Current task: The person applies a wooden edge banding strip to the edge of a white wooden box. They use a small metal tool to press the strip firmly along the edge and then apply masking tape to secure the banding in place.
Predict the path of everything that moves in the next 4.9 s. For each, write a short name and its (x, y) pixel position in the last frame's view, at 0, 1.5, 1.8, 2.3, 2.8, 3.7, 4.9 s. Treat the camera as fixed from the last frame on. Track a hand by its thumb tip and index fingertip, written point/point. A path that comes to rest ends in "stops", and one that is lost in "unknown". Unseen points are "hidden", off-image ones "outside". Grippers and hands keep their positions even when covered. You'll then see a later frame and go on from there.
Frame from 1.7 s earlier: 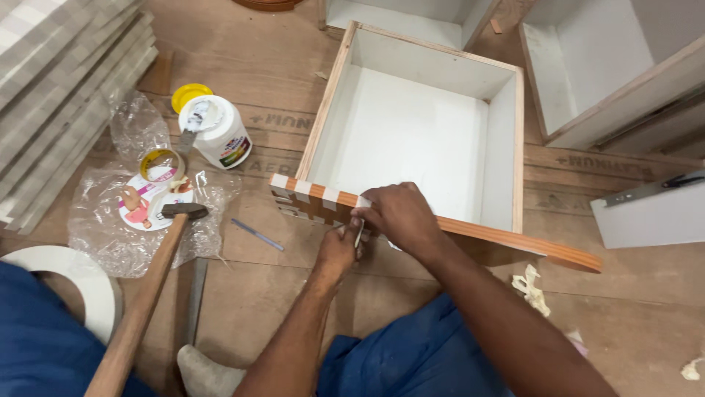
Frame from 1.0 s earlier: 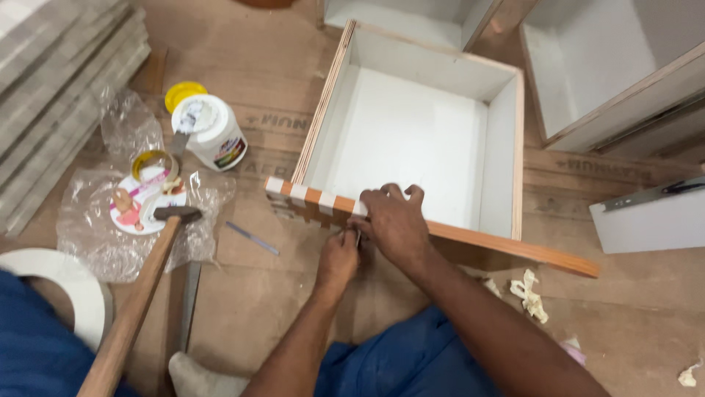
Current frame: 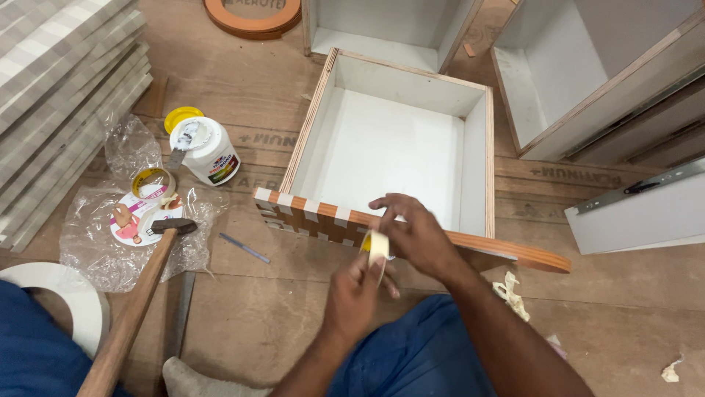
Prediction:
masking tape roll: (374, 254) (367, 257) (365, 258) (374, 276) (393, 258) (396, 260) (365, 289)
left hand: (380, 262)/(390, 265) (367, 240)/(375, 261) (363, 242)/(375, 261) (388, 287)/(394, 275) (398, 255)/(408, 277) (398, 249)/(404, 269) (360, 279)/(370, 297)
right hand: (372, 225)/(386, 233) (364, 236)/(377, 225) (362, 237)/(379, 220) (379, 257)/(383, 218) (397, 210)/(406, 219) (402, 217)/(402, 226) (387, 245)/(400, 224)

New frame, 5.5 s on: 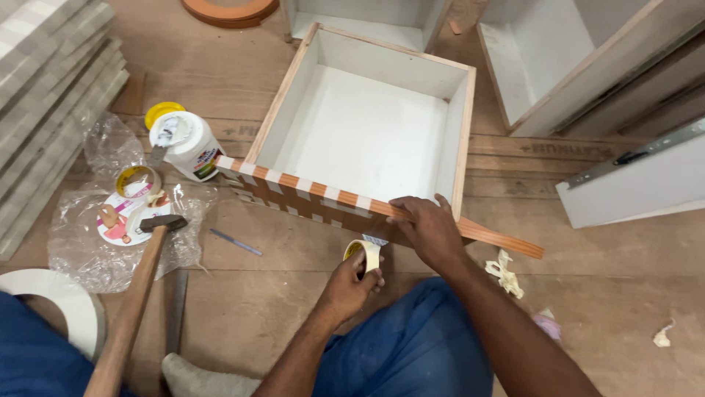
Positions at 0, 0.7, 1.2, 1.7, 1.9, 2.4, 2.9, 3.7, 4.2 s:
masking tape roll: (362, 257) (384, 236) (380, 237) (387, 242) (390, 241) (387, 246) (391, 257) (403, 252) (410, 242)
left hand: (378, 271)/(382, 259) (393, 245)/(396, 255) (385, 238)/(393, 255) (391, 229)/(393, 257) (391, 227)/(393, 255) (389, 229)/(394, 251) (390, 250)/(395, 268) (415, 267)/(422, 258) (416, 241)/(423, 261)
right hand: (389, 219)/(394, 205) (393, 207)/(403, 214) (388, 198)/(402, 200) (391, 212)/(393, 218) (394, 211)/(402, 210) (386, 226)/(402, 207) (392, 234)/(401, 208) (417, 247)/(423, 217) (422, 199)/(433, 203)

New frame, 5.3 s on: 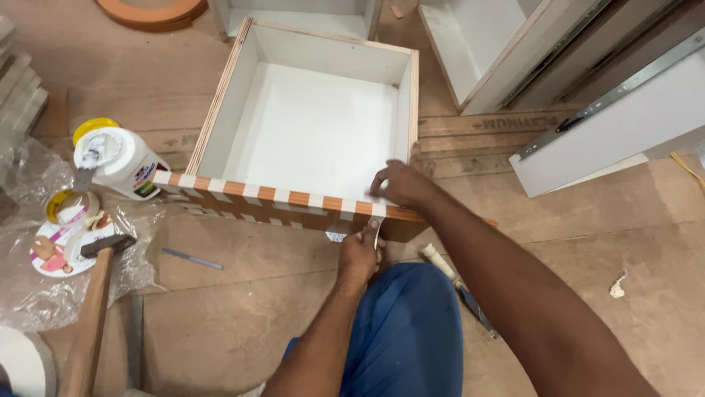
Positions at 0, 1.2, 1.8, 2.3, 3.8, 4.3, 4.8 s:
wood-grain edge banding strip: (366, 207) (367, 205) (369, 206) (369, 206) (375, 209) (381, 211) (384, 207)
masking tape roll: (373, 233) (363, 252) (404, 243) (396, 224) (403, 263) (390, 260) (341, 264)
left hand: (373, 221)/(379, 248) (374, 251)/(369, 251) (415, 249)/(418, 262) (400, 232)/(410, 247) (394, 238)/(399, 255) (402, 265)/(396, 269) (359, 282)/(350, 269)
right hand: (369, 196)/(378, 193) (380, 229)/(385, 193) (415, 207)/(419, 211) (397, 198)/(406, 196) (392, 227)/(407, 196) (423, 233)/(430, 211) (429, 227)/(433, 209)

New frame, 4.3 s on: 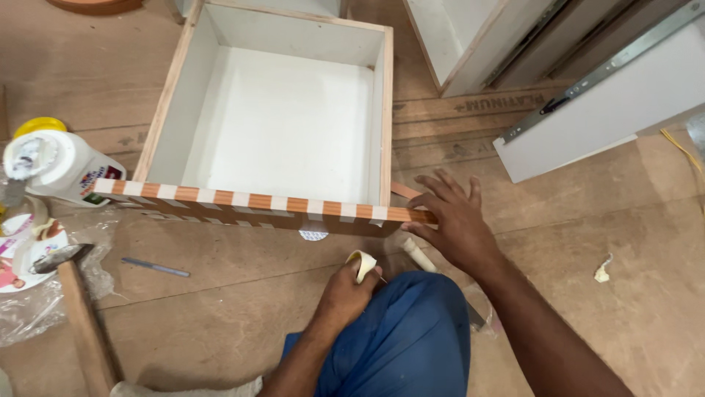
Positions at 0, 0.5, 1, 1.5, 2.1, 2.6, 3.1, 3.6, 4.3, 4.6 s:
wood-grain edge banding strip: (352, 210) (356, 206) (341, 210) (334, 208) (331, 203) (330, 206) (327, 208) (332, 214) stops
masking tape roll: (361, 266) (313, 269) (330, 290) stops
left hand: (379, 266)/(374, 269) (337, 283)/(327, 269) (388, 231)/(401, 214) (388, 226)/(402, 213) (389, 223)/(403, 211) (393, 225)/(402, 215) (392, 220)/(393, 207) (396, 222)/(399, 212) (401, 222)/(399, 213) (405, 217)/(397, 210)
right hand: (400, 232)/(408, 207) (406, 226)/(410, 205) (418, 229)/(421, 217) (417, 225)/(418, 212) (406, 227)/(415, 213) (402, 229)/(406, 215) (411, 235)/(423, 206) (409, 236)/(413, 218) (408, 234)/(407, 221) (415, 216)/(406, 217)

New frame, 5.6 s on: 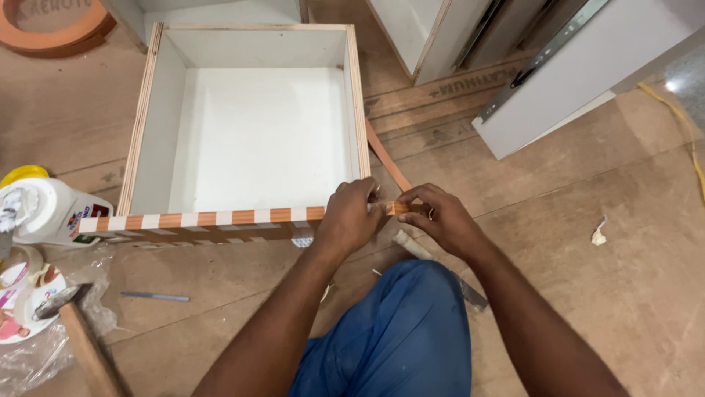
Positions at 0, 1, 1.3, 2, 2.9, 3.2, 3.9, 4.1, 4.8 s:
wood-grain edge banding strip: (317, 213) (356, 207) (334, 207) (297, 214) (315, 209) stops
left hand: (387, 208)/(377, 196) (356, 222)/(346, 200) (366, 226)/(371, 228) (360, 191)/(353, 197) (355, 192)/(348, 208) (410, 221)/(368, 179) (378, 217)/(363, 187) (377, 220)/(363, 190) (389, 214)/(371, 185)
right hand: (400, 219)/(400, 203) (394, 216)/(399, 189) (400, 210)/(406, 189) (375, 220)/(379, 193) (457, 210)/(443, 211) (442, 235)/(448, 208) (443, 215)/(441, 193) (440, 221)/(446, 193) (400, 210)/(400, 190)

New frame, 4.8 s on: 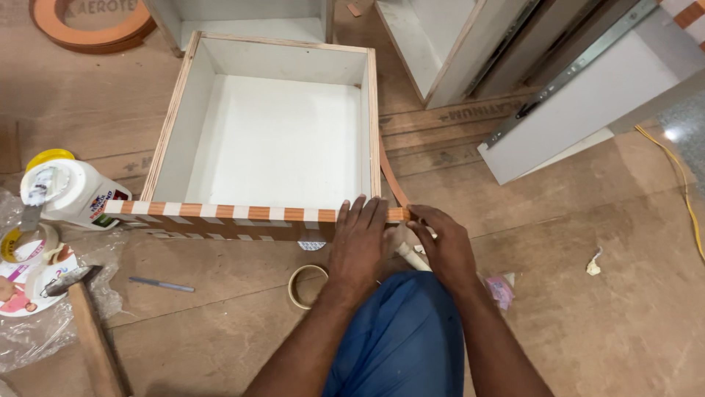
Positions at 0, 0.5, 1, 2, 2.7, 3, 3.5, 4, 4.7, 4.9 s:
white wooden drawer box: (270, 135) (270, 135) (270, 135) (270, 135) (270, 135) (270, 135) (270, 135) (255, 147) (252, 153) (252, 153)
wood-grain edge banding strip: (329, 215) (322, 213) (318, 213) (324, 216) (323, 213) (322, 213) (324, 213) (329, 221) (316, 221) (316, 221)
masking tape roll: (308, 287) (308, 287) (308, 287) (308, 287) (308, 287) (308, 287) (308, 287) (306, 292) (347, 293) (332, 272)
left hand: (398, 228)/(382, 198) (391, 204)/(380, 198) (389, 200)/(378, 193) (378, 225)/(383, 216) (376, 228)/(383, 217) (375, 228)/(384, 217) (378, 229)/(384, 212) (309, 317)/(308, 298) (362, 302)/(357, 289) (344, 263)/(348, 269)
right hand: (408, 224)/(410, 206) (394, 217)/(392, 201) (391, 217)/(390, 202) (401, 230)/(403, 217) (399, 231)/(401, 210) (399, 241)/(403, 217) (388, 243)/(403, 215) (376, 232)/(380, 216) (359, 254)/(364, 256) (350, 209)/(356, 213)

